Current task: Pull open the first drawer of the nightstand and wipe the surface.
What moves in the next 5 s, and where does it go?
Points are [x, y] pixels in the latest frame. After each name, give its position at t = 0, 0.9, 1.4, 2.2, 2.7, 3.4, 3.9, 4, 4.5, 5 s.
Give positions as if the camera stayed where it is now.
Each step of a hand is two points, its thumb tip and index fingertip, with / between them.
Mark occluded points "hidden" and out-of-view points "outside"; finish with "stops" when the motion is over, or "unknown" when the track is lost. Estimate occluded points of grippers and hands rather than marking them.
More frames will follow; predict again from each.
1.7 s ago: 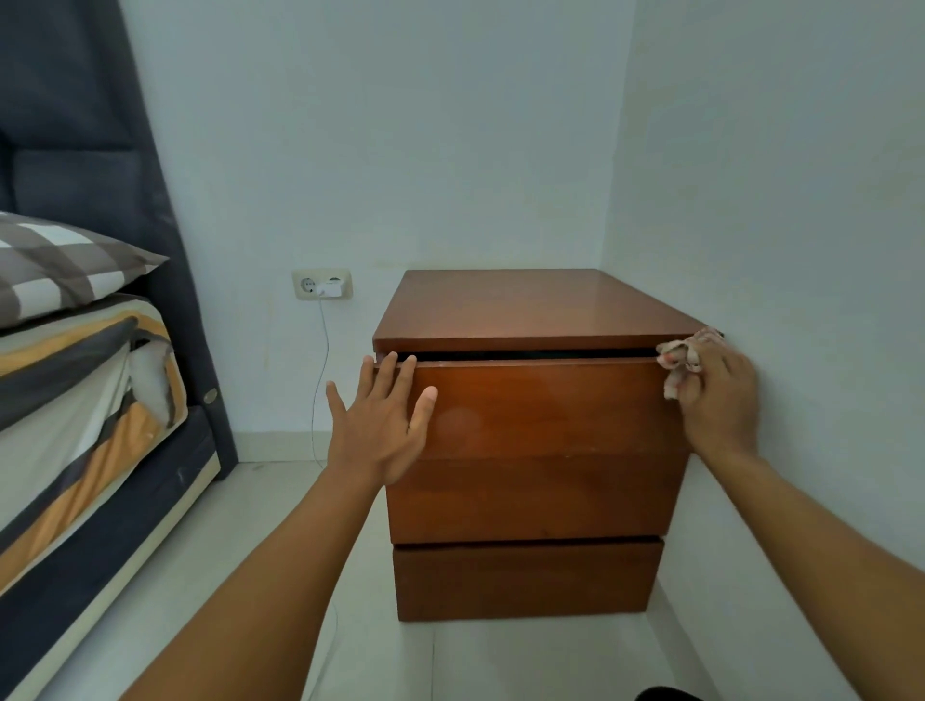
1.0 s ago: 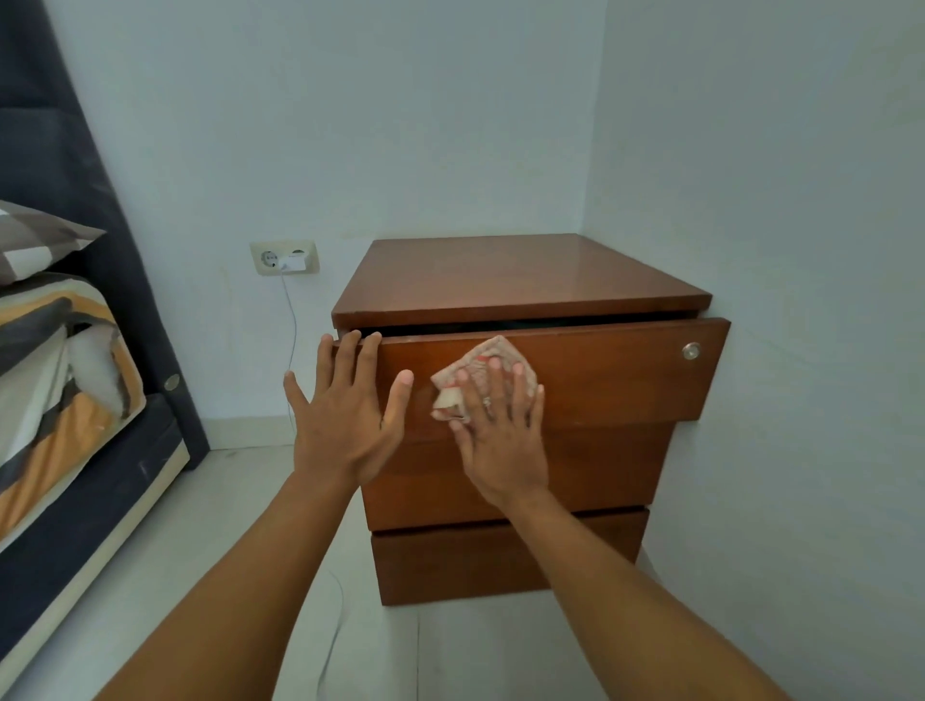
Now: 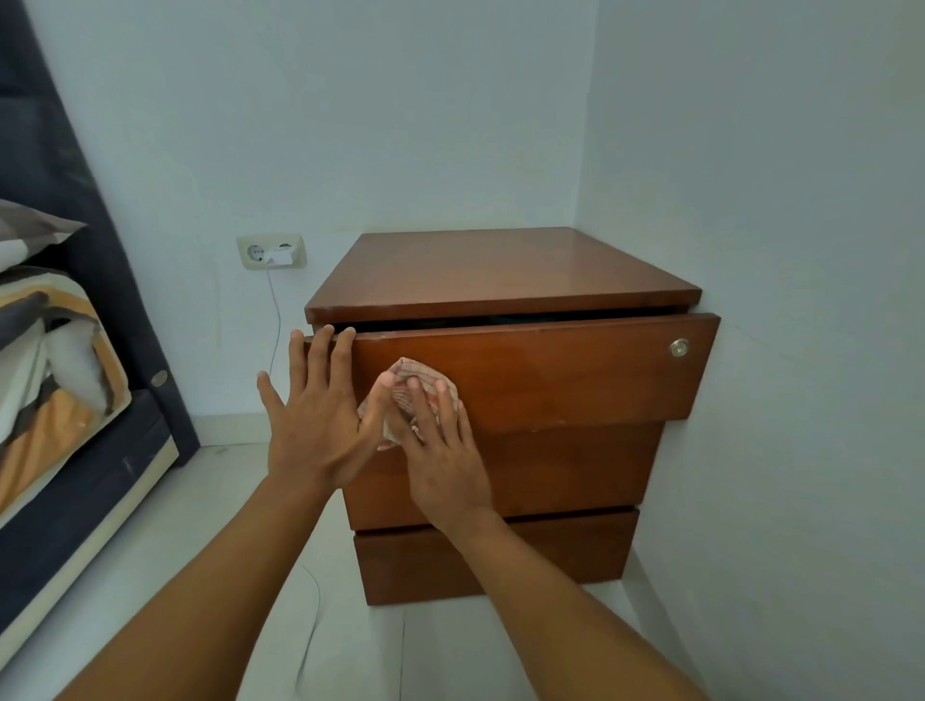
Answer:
pink and white checked cloth: [416, 393] [654, 403] [628, 319] [662, 373] [663, 214] [656, 355] [610, 323] [568, 356] [528, 418] [505, 420]
wooden drawer with round lock: [517, 379] [513, 383] [510, 382] [511, 382] [504, 383] [506, 384] [507, 383] [507, 384] [501, 376] [495, 365]
right hand: [408, 441]/[393, 394] [630, 439]/[665, 393] [631, 361]/[639, 298] [638, 372]/[685, 356] [649, 245]/[656, 229] [667, 383]/[665, 349] [611, 342]/[613, 321] [578, 369]/[578, 341] [506, 406]/[530, 329] [482, 382]/[515, 329]

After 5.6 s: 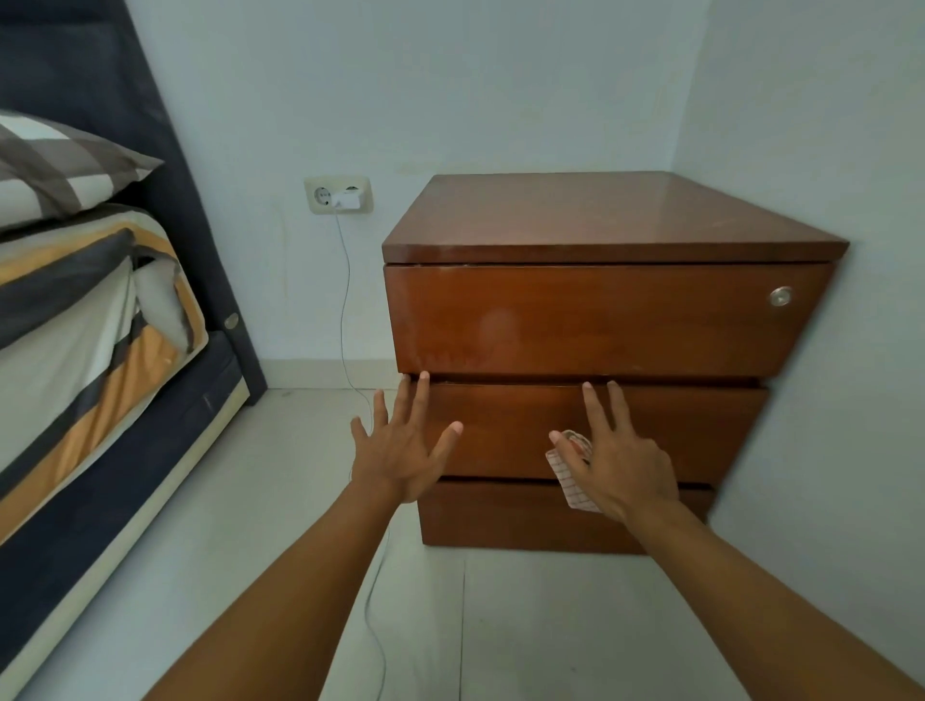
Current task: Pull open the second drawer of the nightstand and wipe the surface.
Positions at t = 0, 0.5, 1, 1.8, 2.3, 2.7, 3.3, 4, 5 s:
pink and white checked cloth: [572, 471] [578, 457] [585, 455] [435, 403] [470, 411] [680, 413] [735, 387] [681, 397] [622, 459]
plain wooden drawer: [578, 432] [577, 436] [581, 434] [585, 455] [585, 448] [591, 447] [583, 450] stops
left hand: [459, 423]/[422, 372] [462, 423]/[422, 372] [461, 418]/[420, 369] [432, 427]/[412, 390] [448, 412]/[422, 382] [457, 417]/[419, 383] [457, 422]/[419, 383] [461, 439]/[423, 390] [463, 443]/[426, 397]
right hand: [554, 435]/[587, 382] [556, 414]/[589, 372] [557, 411]/[590, 370] [435, 413]/[429, 366] [493, 421]/[489, 388] [702, 425]/[700, 401] [737, 420]/[724, 381] [674, 445]/[688, 391] [585, 487]/[618, 446]

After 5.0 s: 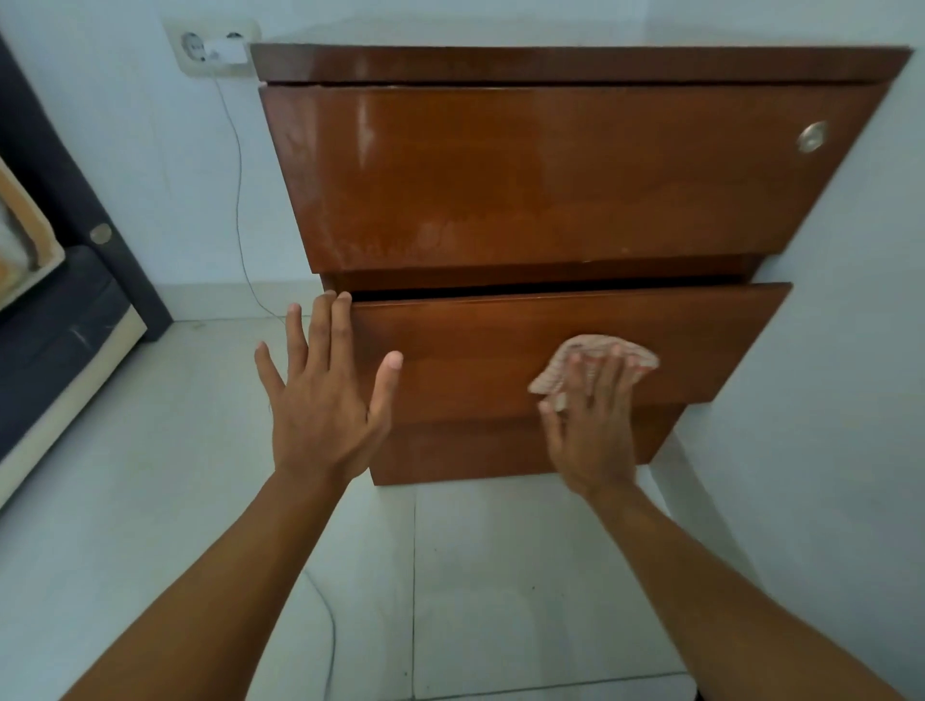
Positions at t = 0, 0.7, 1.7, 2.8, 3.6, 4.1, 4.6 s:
pink and white checked cloth: [590, 364] [441, 410] [686, 364] [530, 463] [533, 445] [374, 433] [567, 421]
plain wooden drawer: [542, 356] [548, 355] [546, 351] [533, 336] stops
left hand: [394, 350]/[342, 295] [399, 347]/[343, 294] [402, 342]/[341, 290] [419, 430]/[381, 395] [411, 422]/[386, 404] [357, 442]/[361, 411] [390, 444]/[364, 414]
right hand: [547, 400]/[585, 350] [469, 449]/[430, 406] [658, 394]/[702, 358] [523, 444]/[548, 393] [519, 431]/[540, 403] [394, 457]/[372, 410] [590, 435]/[577, 402]

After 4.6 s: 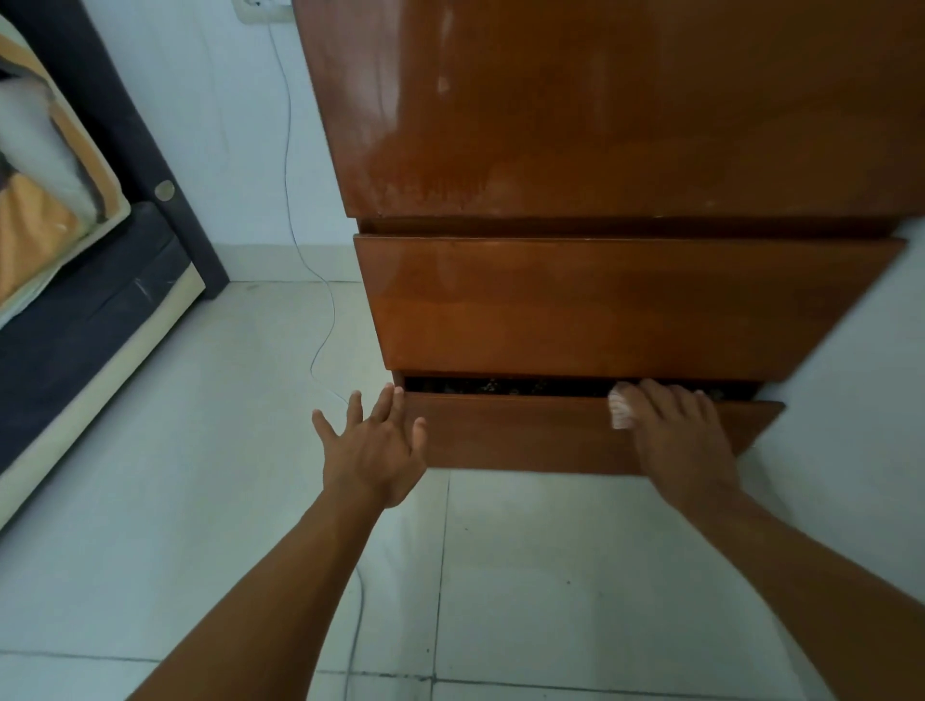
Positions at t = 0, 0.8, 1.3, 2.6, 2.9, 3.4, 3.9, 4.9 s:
pink and white checked cloth: [622, 408] [657, 407] [512, 409] [585, 431] [711, 447] [648, 491] [613, 489] [864, 419]
plain wooden drawer: [571, 434] [571, 438] [561, 439] [561, 437] [561, 436] [567, 434] [568, 432] [569, 377]
left hand: [425, 416]/[400, 383] [425, 412]/[398, 384] [421, 427]/[399, 390] [426, 435]/[396, 390] [429, 436]/[397, 392] [445, 445]/[412, 405] [473, 448]/[432, 401] [534, 232]/[479, 255]
right hand: [647, 426]/[635, 388] [665, 427]/[655, 388] [523, 435]/[527, 398] [560, 455]/[586, 419] [684, 452]/[743, 438] [651, 446]/[656, 453] [588, 439]/[622, 386] [719, 333]/[743, 364]

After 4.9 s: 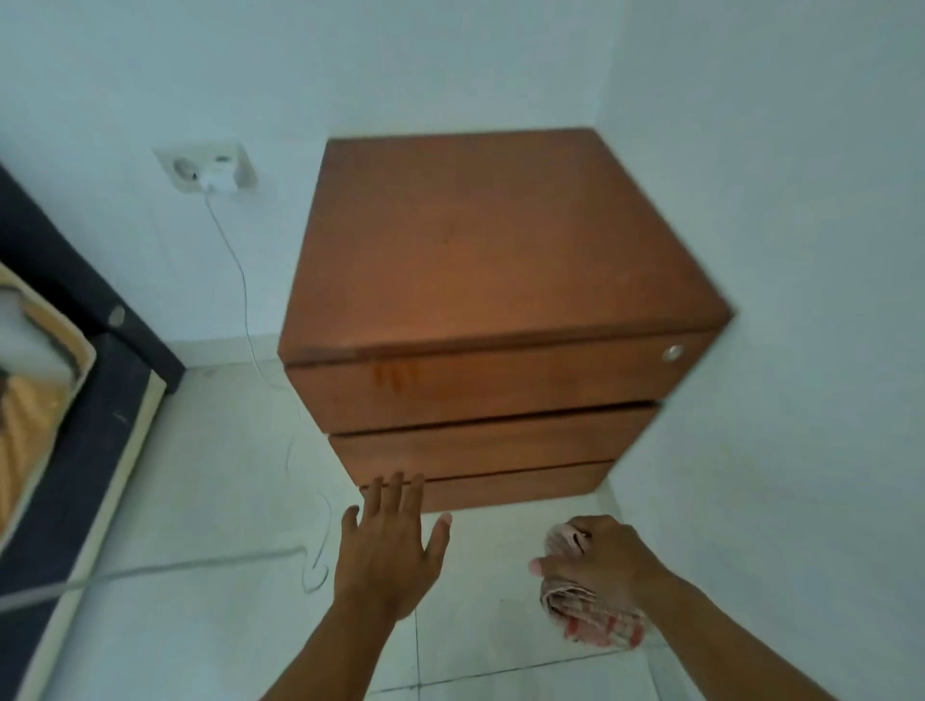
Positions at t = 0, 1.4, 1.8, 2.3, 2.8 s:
pink and white checked cloth: [585, 595] [620, 245] [663, 376] [654, 220] [669, 234]
left hand: [444, 512]/[417, 477] [529, 270]/[497, 241] [538, 298]/[493, 274] [545, 246]/[507, 233] [529, 273]/[488, 266]
right hand: [528, 566]/[554, 544] [588, 255]/[592, 231] [696, 390]/[665, 371] [676, 230]/[647, 203] [636, 267]/[634, 266]

